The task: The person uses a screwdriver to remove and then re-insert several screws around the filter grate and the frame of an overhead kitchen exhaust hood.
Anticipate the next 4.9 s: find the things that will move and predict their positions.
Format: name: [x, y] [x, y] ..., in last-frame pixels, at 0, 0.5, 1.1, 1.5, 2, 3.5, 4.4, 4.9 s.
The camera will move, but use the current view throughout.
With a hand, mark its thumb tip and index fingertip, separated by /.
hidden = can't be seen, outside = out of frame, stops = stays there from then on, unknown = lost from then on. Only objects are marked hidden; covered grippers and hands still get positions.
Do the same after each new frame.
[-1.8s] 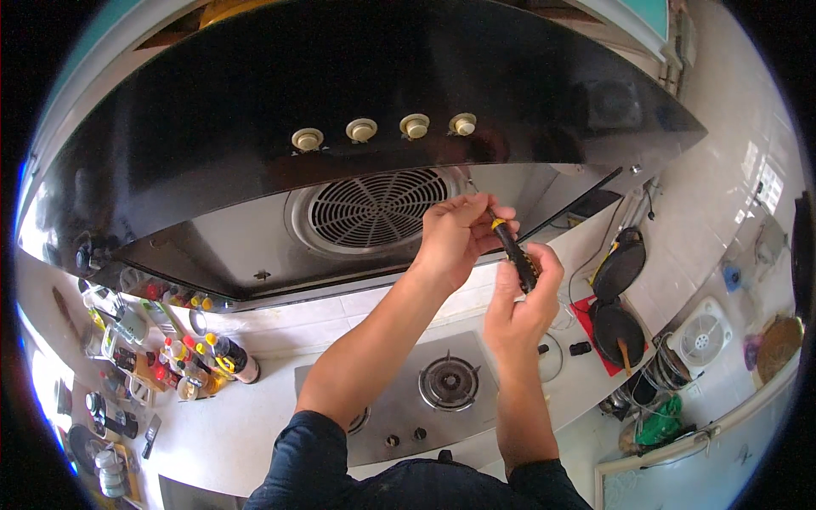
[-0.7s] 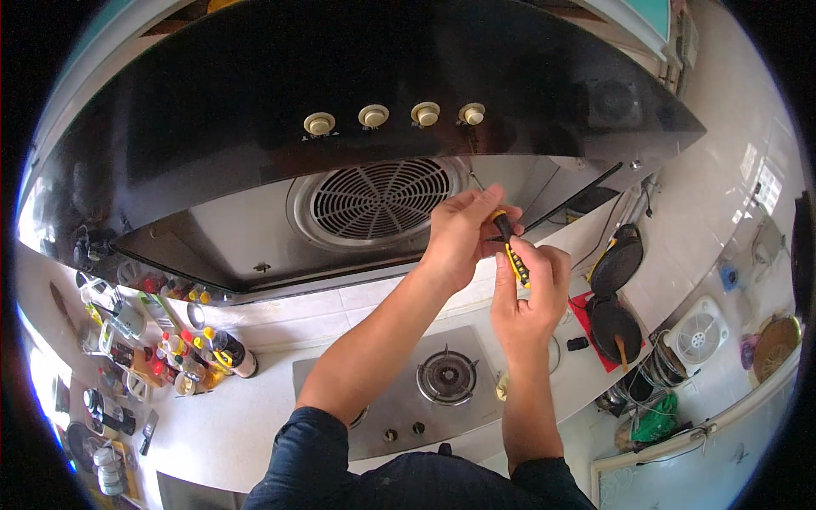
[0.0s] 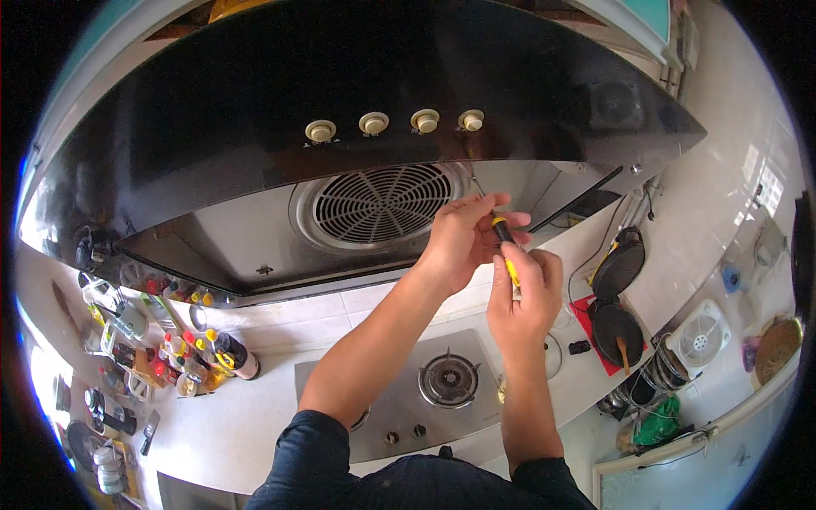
black and yellow screwdriver: [502, 231] [500, 230] [504, 228] [504, 231] [502, 231] [503, 230] [502, 237] [514, 291]
small metal screw: [473, 177] [473, 177] [473, 177] [471, 179] [471, 177] [471, 178] [471, 180] [469, 219]
left hand: [490, 193]/[505, 200] [488, 197]/[502, 211] [479, 193]/[495, 197] [461, 183]/[484, 185] [464, 181]/[487, 180] [462, 182]/[482, 175] [462, 185]/[480, 181] [460, 225]/[474, 223]
right hand: [497, 260]/[512, 245] [495, 259]/[519, 238] [508, 252]/[530, 234] [511, 255]/[537, 237] [505, 256]/[530, 239] [500, 256]/[529, 241] [503, 262]/[522, 250] [525, 317]/[539, 309]

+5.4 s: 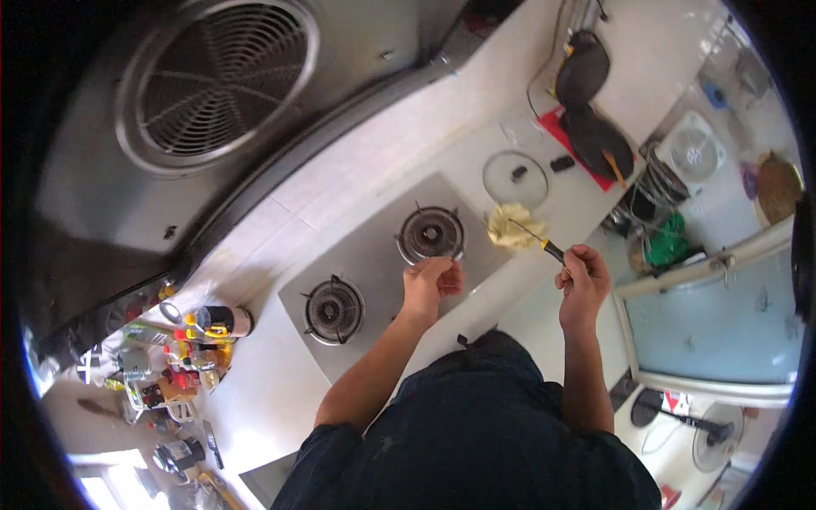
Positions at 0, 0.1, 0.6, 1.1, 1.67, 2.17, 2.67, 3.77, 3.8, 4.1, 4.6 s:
black and yellow screwdriver: [548, 246] [551, 271] [549, 273] [526, 228] [550, 239] [533, 237] [556, 243] [362, 167] [360, 163] [355, 151] [357, 150]
small metal screw: [460, 260] [477, 285] [480, 249] [481, 225] [479, 226] [483, 225] hidden hidden hidden hidden hidden
left hand: [445, 259]/[456, 264] [462, 276]/[470, 281] [478, 244]/[482, 248] [474, 231]/[480, 235] [474, 228]/[476, 231] [502, 250]/[496, 249] [521, 269]/[515, 269] [330, 135]/[335, 123] [330, 133]/[334, 120] [329, 123]/[334, 111] [330, 122]/[333, 111]
right hand: [571, 254]/[575, 248] [571, 274]/[573, 269] [560, 273]/[561, 271] [532, 229]/[533, 225] [559, 238]/[559, 236] [540, 238]/[540, 234] [562, 239]/[563, 239] [379, 177]/[366, 183] [377, 174]/[366, 180] [372, 159]/[364, 166] [373, 158]/[361, 163]

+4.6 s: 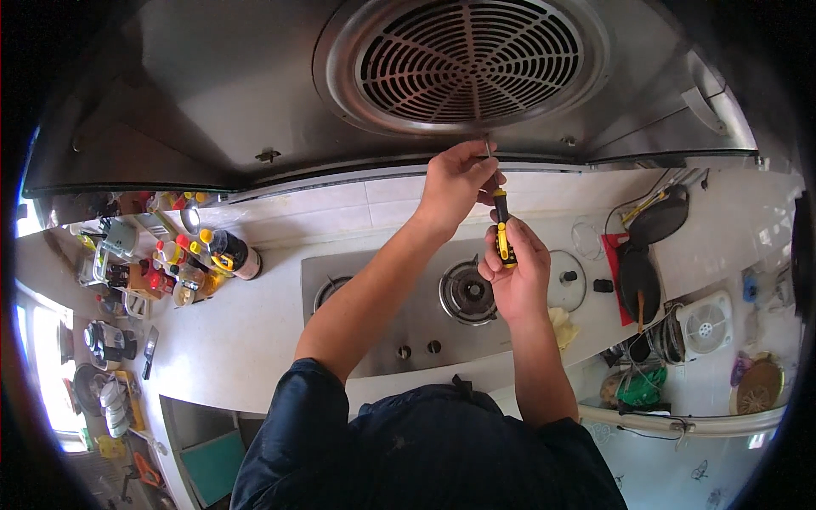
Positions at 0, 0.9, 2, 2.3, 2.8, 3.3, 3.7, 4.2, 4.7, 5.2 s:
round metal filter grate: [472, 66] [472, 66] [472, 66] [472, 66] [472, 66] [474, 73] [472, 75] [473, 81] [476, 78] [484, 78]
left hand: [492, 162]/[494, 150] [491, 157]/[493, 152] [487, 152]/[493, 153] [433, 150]/[425, 119] [389, 62]/outside [359, 41]/[337, 9] [363, 42]/[347, 7] [365, 41]/[353, 9] [378, 34]/[364, 5] [395, 29]/outside
right hand: [516, 224]/[499, 219] [488, 229]/[499, 213] [512, 213]/[498, 211] [506, 214]/[495, 212] [509, 212]/[496, 211] [510, 209]/[504, 202] [505, 209]/[519, 199] [513, 208]/[535, 201] stops

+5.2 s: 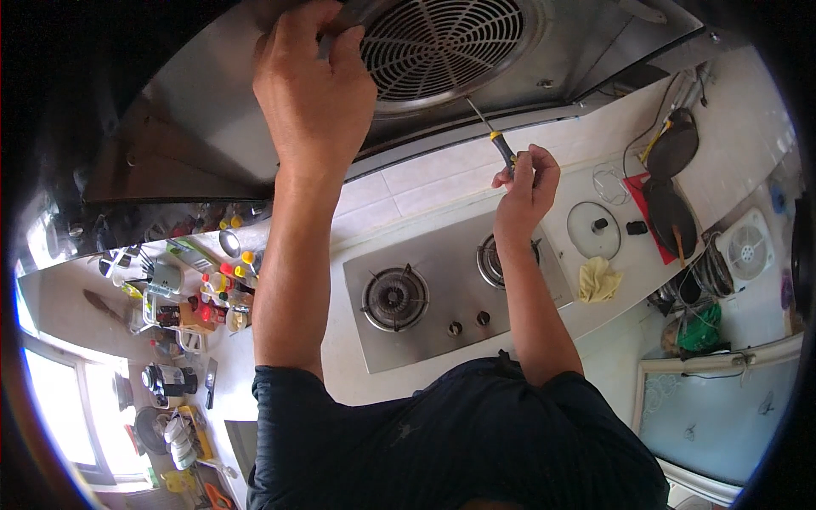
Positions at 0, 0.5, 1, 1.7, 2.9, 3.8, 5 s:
round metal filter grate: [440, 47] [457, 46] [465, 45] [479, 46] [484, 45] [470, 41] [457, 47]
left hand: [355, 31]/[335, 12] [374, 25]/[363, 4] [397, 16]/outside outside outside [408, 0]/outside [377, 11]/outside
right hand: [515, 158]/[528, 149] [514, 158]/[528, 151] [517, 159]/[528, 152] [516, 159]/[527, 155] [508, 158]/[510, 159] [502, 159]/[504, 154] [516, 159]/[515, 158]

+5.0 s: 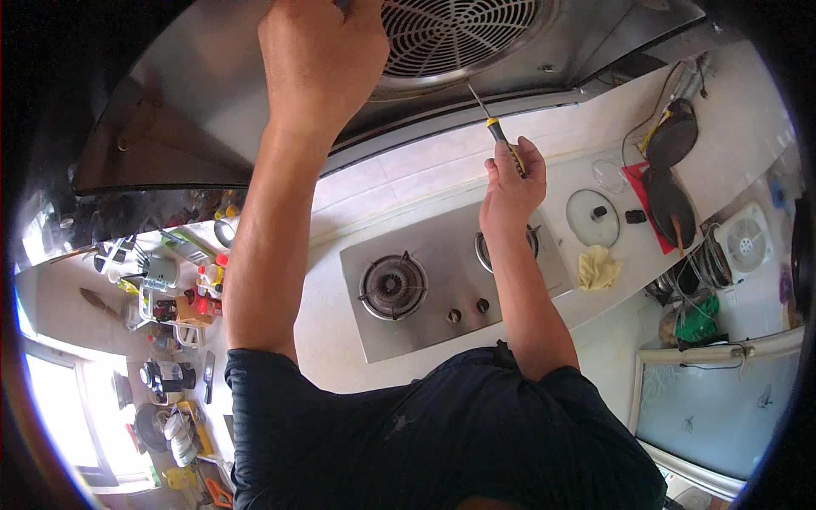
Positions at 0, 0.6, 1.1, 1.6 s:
left hand: outside [361, 5]/outside [348, 16]/[329, 1] [357, 27]/[331, 8]

